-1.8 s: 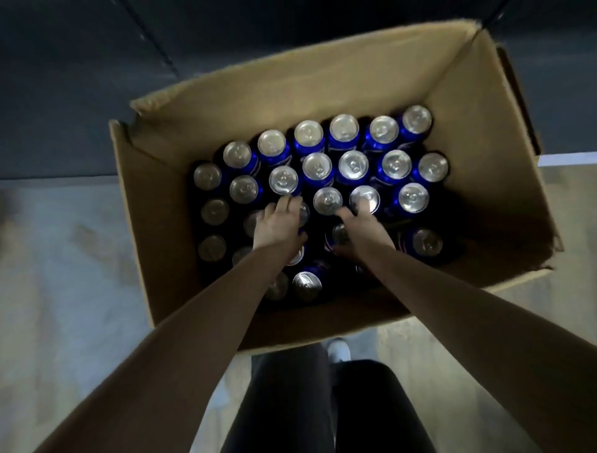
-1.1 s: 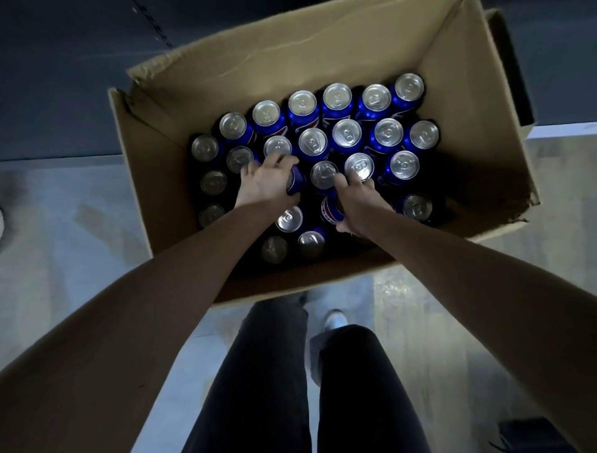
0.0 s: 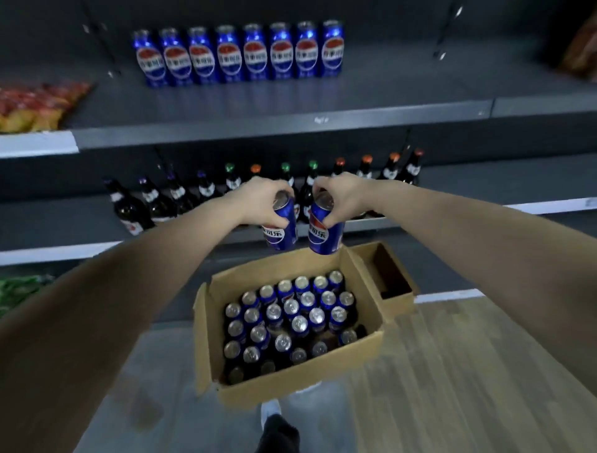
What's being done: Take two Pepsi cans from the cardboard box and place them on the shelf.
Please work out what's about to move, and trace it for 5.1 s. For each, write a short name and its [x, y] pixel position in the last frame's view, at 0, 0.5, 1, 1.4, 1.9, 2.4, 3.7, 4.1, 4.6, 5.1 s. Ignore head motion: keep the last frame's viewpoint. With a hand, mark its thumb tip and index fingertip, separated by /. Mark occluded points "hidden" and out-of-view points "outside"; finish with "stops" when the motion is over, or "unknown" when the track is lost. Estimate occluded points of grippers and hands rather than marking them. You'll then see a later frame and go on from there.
blue Pepsi can: [281, 222] [264, 68] [271, 73] [276, 69] [276, 74] [310, 64] [308, 59] [309, 57] [305, 49] [305, 49]
blue Pepsi can: [325, 224] [310, 44] [300, 40] [304, 46] [304, 56] [339, 47] [339, 41] [338, 44] [327, 41] [327, 41]
left hand: [283, 225]/[291, 197] [275, 57]/[277, 33] [282, 59]/[282, 40] [290, 60]/[289, 45] [289, 100]/[263, 89] [322, 90]/[294, 80] [317, 83]/[296, 78] [314, 82]/[286, 73] [280, 71]/[270, 66] [291, 136]/[288, 135]
right hand: [322, 226]/[315, 197] [319, 65]/[306, 33] [316, 52]/[296, 38] [310, 51]/[290, 50] [290, 90]/[321, 55] [328, 80]/[346, 67] [327, 76]/[342, 66] [325, 80]/[355, 62] [320, 79]/[331, 56] [296, 110]/[300, 119]

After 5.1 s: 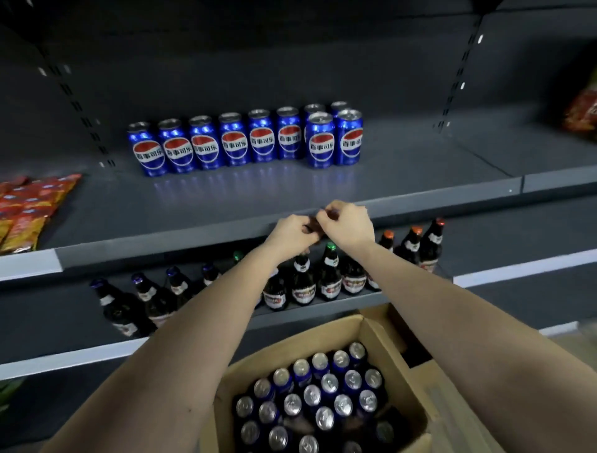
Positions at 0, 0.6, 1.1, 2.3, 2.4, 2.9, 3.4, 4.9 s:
blue Pepsi can: [325, 419] [325, 419] [325, 419] [309, 381] [300, 371] [257, 271] [248, 184] [263, 161]
blue Pepsi can: [343, 408] [343, 408] [343, 408] [331, 374] [329, 364] [306, 253] [290, 177] [296, 158]
left hand: [314, 237]/[313, 240] [319, 358]/[318, 351] [321, 415]/[319, 402] [310, 393]/[308, 365] [301, 380]/[302, 349] [258, 271]/[270, 247] [253, 178]/[265, 155] [274, 184]/[256, 164]
right hand: [320, 210]/[322, 216] [330, 356]/[332, 338] [341, 410]/[334, 386] [338, 383]/[327, 351] [336, 371]/[322, 333] [309, 257]/[296, 230] [283, 177]/[277, 148] [284, 186]/[306, 174]

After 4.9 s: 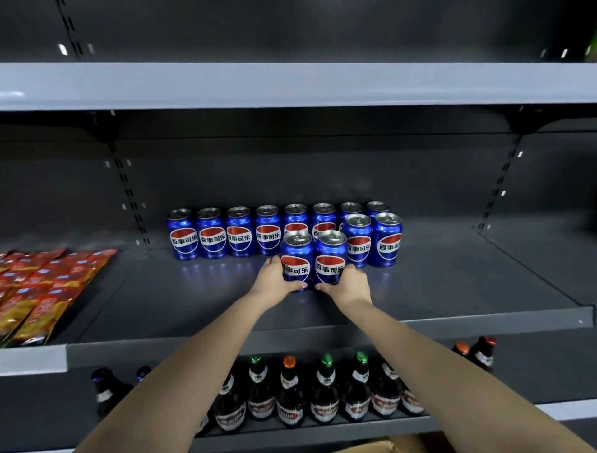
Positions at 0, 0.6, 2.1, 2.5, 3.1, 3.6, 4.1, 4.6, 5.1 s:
blue Pepsi can: [297, 260] [297, 241] stops
blue Pepsi can: [330, 259] [327, 239] stops
blue Pepsi can: outside outside outside outside outside outside outside outside [177, 393]
blue Pepsi can: outside outside outside outside outside outside outside outside [238, 383]
left hand: [305, 284]/[287, 258] [308, 262]/[287, 254] [233, 434]/[234, 428] outside outside outside outside outside [169, 397]/[194, 347]
right hand: [315, 286]/[339, 273] [320, 263]/[336, 263] [230, 422]/[247, 419] outside outside outside outside outside [241, 393]/[236, 357]

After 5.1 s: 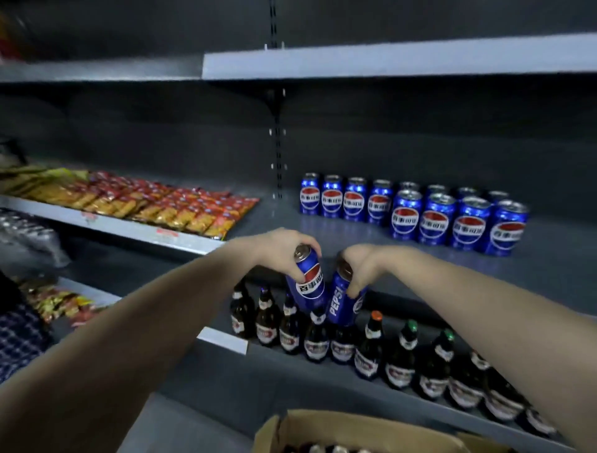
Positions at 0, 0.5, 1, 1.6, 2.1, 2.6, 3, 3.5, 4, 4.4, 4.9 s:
blue Pepsi can: [307, 278] [333, 220] [352, 232] [351, 228] [348, 217] [350, 206] [350, 207] [350, 201] stops
blue Pepsi can: [344, 293] [371, 226] [384, 241] [384, 236] [378, 222] [377, 209] [378, 212] [376, 206] stops
left hand: [302, 279]/[320, 256] [330, 220]/[352, 199] [346, 231]/[367, 216] [364, 250]/[340, 223] [347, 236]/[334, 222] [350, 223]/[343, 215] [351, 223]/[340, 220] [359, 231]/[359, 235] [396, 285]/[389, 288] [387, 424]/[392, 406] outside
right hand: [347, 298]/[344, 278] [361, 220]/[371, 208] [371, 232]/[383, 221] [370, 259]/[393, 245] [362, 245]/[380, 242] [367, 230]/[381, 239] [376, 239]/[385, 235] [371, 234]/[375, 231] [401, 312]/[406, 305] [411, 421]/[415, 408] outside

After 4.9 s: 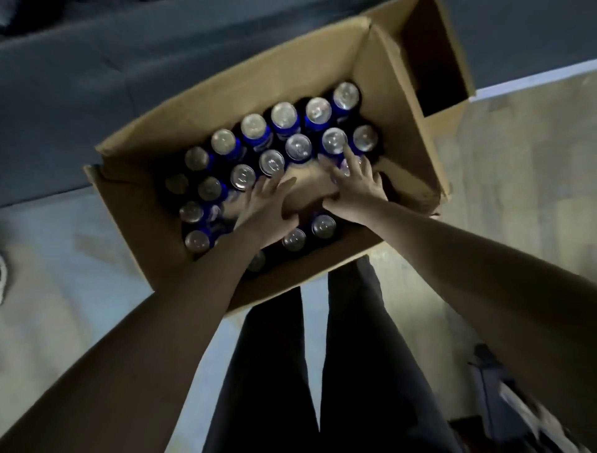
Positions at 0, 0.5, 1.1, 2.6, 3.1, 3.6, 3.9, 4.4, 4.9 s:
blue Pepsi can: [298, 148] [304, 148] [308, 168] hidden hidden hidden hidden hidden hidden
left hand: [296, 216]/[294, 176] [304, 163]/[297, 135] [310, 186]/[310, 148] unknown
right hand: [326, 201]/[322, 159] [351, 181]/[336, 162] [347, 193]/[345, 157] unknown

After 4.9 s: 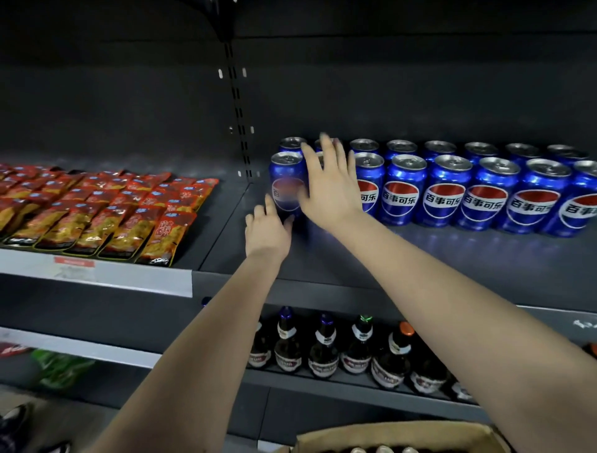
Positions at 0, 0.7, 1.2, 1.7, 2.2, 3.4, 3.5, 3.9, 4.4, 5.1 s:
left hand: [290, 214]/[263, 192] [290, 214]/[263, 192] [297, 221]/[282, 215] [352, 330]/[345, 303] outside outside outside outside outside outside
right hand: [306, 191]/[309, 147] [301, 220]/[312, 172] [351, 255]/[358, 217] [411, 363]/[401, 312] outside outside outside outside outside outside

